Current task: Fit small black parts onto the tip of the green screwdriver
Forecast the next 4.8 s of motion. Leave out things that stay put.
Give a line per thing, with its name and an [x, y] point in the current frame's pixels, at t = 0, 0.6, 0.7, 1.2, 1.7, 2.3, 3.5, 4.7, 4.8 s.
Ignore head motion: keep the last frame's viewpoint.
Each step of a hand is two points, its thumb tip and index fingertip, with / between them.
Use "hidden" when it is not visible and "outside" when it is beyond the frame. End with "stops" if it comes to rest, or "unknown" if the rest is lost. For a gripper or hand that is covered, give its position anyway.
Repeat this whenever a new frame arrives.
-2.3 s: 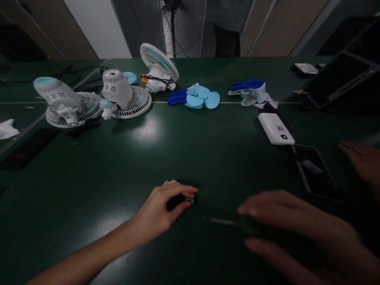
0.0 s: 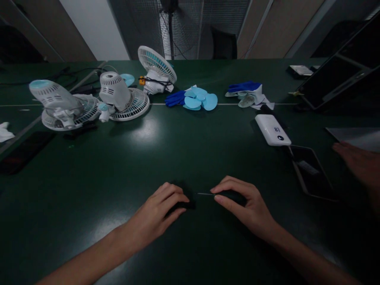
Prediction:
dark green screwdriver: [224, 196] [224, 196] [224, 196] [224, 196] [224, 197] [223, 197] [223, 197] [217, 204] [217, 204]
small black plastic part: [188, 205] [82, 152] [81, 152] [82, 151] [82, 151] [82, 151] [83, 151] [184, 204] [184, 204]
left hand: [181, 210]/[189, 204] [80, 158]/[78, 150] [80, 159]/[77, 151] [66, 166]/[65, 162] [78, 157]/[73, 152] [80, 154]/[73, 150] [84, 151]/[74, 150] [184, 208]/[188, 202] [184, 209]/[189, 202]
right hand: [217, 197]/[212, 194] [216, 197]/[211, 194] [216, 198]/[211, 194] [217, 198]/[211, 194] [216, 198]/[210, 195] [215, 199]/[210, 196] [215, 199]/[209, 196] [211, 208]/[205, 205] [210, 209]/[204, 206]

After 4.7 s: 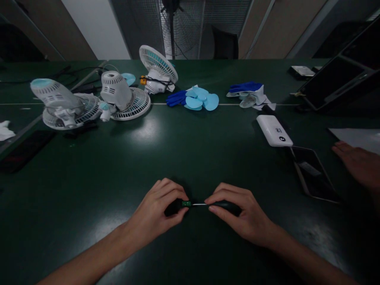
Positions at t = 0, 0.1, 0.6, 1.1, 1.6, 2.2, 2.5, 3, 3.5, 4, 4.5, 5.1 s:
small black plastic part: [185, 204] [185, 204] [189, 208] [92, 153] [87, 155] [87, 155] [87, 155] [84, 159] [82, 160] [82, 162] [85, 156] [81, 159]
tiny green circuit board: [186, 203] [187, 204] [142, 186] [107, 172] [78, 161] [76, 151] [87, 151] [91, 154] [95, 157] [100, 159] stops
left hand: [185, 209]/[189, 202] [185, 209]/[190, 203] [181, 214]/[189, 207] [91, 160]/[90, 153] [75, 168]/[74, 165] [77, 159]/[72, 153] [88, 160]/[84, 153] [96, 161]/[93, 153] [94, 162]/[92, 156] [95, 161]/[95, 157] [88, 158]/[85, 151] [94, 159]/[94, 152]

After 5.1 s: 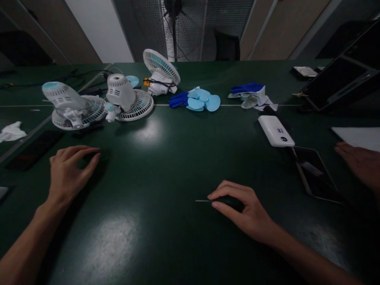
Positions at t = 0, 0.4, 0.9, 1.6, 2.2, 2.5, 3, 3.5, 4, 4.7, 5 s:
tiny green circuit board: [105, 159] hidden hidden hidden hidden hidden [65, 150] [81, 150] [88, 151] stops
left hand: [100, 158]/[100, 151] [102, 161]/[103, 156] [102, 163]/[107, 156] [106, 162]/[108, 157] [80, 153]/[75, 146] [65, 150]/[60, 142] [74, 155]/[63, 149] [86, 156]/[77, 151] [90, 156]/[83, 151] stops

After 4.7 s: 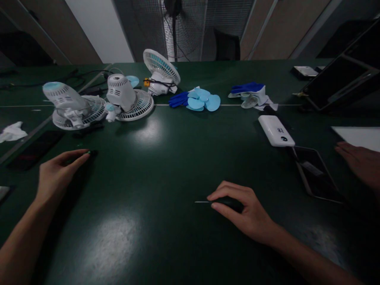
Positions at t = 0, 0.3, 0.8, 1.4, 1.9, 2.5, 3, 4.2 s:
small black plastic part: [91, 154] [91, 153] [173, 191] [184, 199] [186, 200] [124, 159] [82, 153] [82, 153]
tiny green circuit board: [89, 153] [90, 153] [175, 191] [187, 198] hidden hidden hidden hidden
left hand: [92, 157]/[86, 152] [92, 158]/[85, 152] [174, 194]/[177, 187] [186, 203]/[190, 197] [188, 205]/[191, 199] [121, 165]/[124, 158] [77, 160]/[71, 156] [81, 156]/[75, 151]

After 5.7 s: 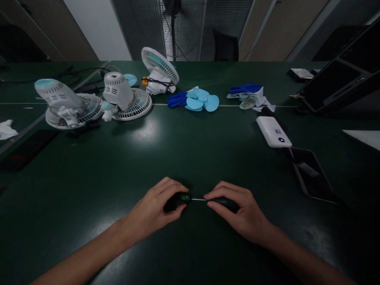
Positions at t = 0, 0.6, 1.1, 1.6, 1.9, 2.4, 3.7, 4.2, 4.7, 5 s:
small black plastic part: [183, 199] [185, 201] [120, 163] [89, 154] [89, 154] [89, 154] [87, 152] [127, 164] [188, 200] [188, 199]
left hand: [183, 206]/[190, 195] [183, 206]/[189, 198] [116, 171]/[120, 163] [82, 166]/[78, 160] [75, 164]/[72, 162] [88, 155]/[85, 148] [88, 157]/[86, 150] [127, 171]/[130, 164] [189, 205]/[198, 196] [186, 206]/[197, 189]

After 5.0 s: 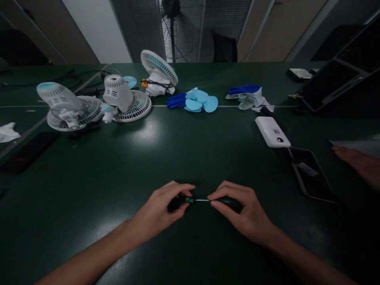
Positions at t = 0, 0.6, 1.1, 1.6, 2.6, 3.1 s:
small black plastic part: [187, 199] [189, 202] [120, 156] [74, 154] [77, 155] [90, 153]
left hand: [185, 206]/[196, 189] [186, 208]/[197, 193] [118, 165]/[121, 155] [80, 161]/[71, 155] [85, 159]/[72, 155] [93, 159]/[88, 153]

